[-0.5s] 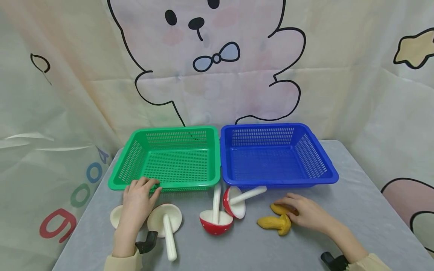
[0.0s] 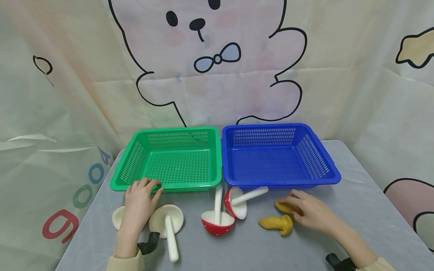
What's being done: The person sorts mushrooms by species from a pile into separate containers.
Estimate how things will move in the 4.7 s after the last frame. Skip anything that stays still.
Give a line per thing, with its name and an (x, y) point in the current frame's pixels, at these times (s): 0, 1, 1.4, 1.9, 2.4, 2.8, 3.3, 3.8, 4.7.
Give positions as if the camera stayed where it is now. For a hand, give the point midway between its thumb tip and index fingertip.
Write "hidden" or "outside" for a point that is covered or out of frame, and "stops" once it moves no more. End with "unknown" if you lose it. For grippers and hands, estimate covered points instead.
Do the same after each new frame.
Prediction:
small yellow mushroom: (288, 209) (277, 200) (265, 189) (249, 174) (232, 165) (218, 160) (202, 163) (197, 168) (201, 179)
right hand: (289, 210) (279, 202) (267, 191) (248, 176) (232, 167) (219, 164) (203, 165) (199, 170) (199, 170)

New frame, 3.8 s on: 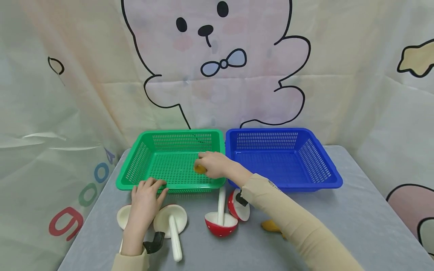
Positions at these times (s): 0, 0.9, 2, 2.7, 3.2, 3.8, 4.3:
small yellow mushroom: (202, 169) (206, 180) stops
right hand: (203, 171) (204, 172) (217, 176) (235, 185) (246, 193) (260, 203) (269, 215)

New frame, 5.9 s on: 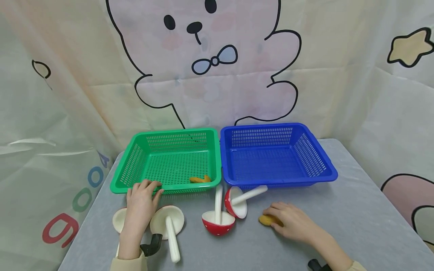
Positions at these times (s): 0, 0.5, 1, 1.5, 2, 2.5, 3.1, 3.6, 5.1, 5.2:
small yellow mushroom: (272, 221) (268, 216) (261, 211) (243, 199) (222, 188) (207, 178) (195, 169) (193, 166) (201, 170) (201, 170)
right hand: (270, 222) (268, 217) (261, 212) (245, 201) (222, 190) (207, 179) (196, 170) (194, 167) (200, 166) (203, 165)

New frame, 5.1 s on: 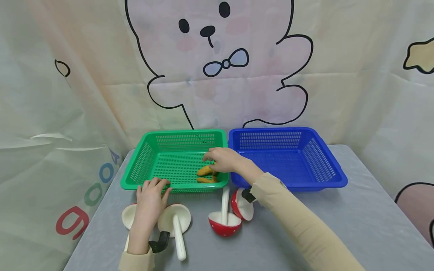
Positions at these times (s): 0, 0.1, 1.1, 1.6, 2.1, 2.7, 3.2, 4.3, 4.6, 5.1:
red-capped mushroom with white stem: (244, 204) (244, 204) (244, 204) (244, 204) (244, 204) (244, 204) (253, 202) (254, 203) (255, 203) (259, 206)
left hand: (174, 189) (173, 188) (174, 188) (188, 187) (220, 191) (255, 200) (271, 203) (270, 208) (270, 210) (275, 213)
right hand: (209, 166) (211, 166) (239, 172) (257, 181) (275, 186) (294, 186) (306, 184) (314, 187) stops

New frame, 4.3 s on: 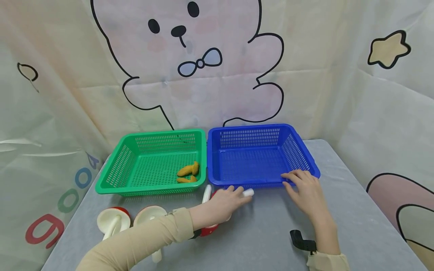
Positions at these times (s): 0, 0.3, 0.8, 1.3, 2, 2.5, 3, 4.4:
red-capped mushroom with white stem: (232, 200) (233, 201) (236, 203) (241, 203) (245, 189) (247, 176) (248, 163) (230, 161)
left hand: (245, 205) (246, 206) (250, 209) (254, 210) (259, 197) (261, 182) (263, 168) (251, 159)

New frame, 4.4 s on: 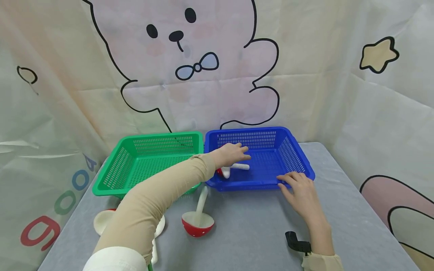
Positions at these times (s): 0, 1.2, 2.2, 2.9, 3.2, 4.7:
left hand: (247, 160) (253, 181) (227, 209) (207, 215) (204, 214) (202, 215)

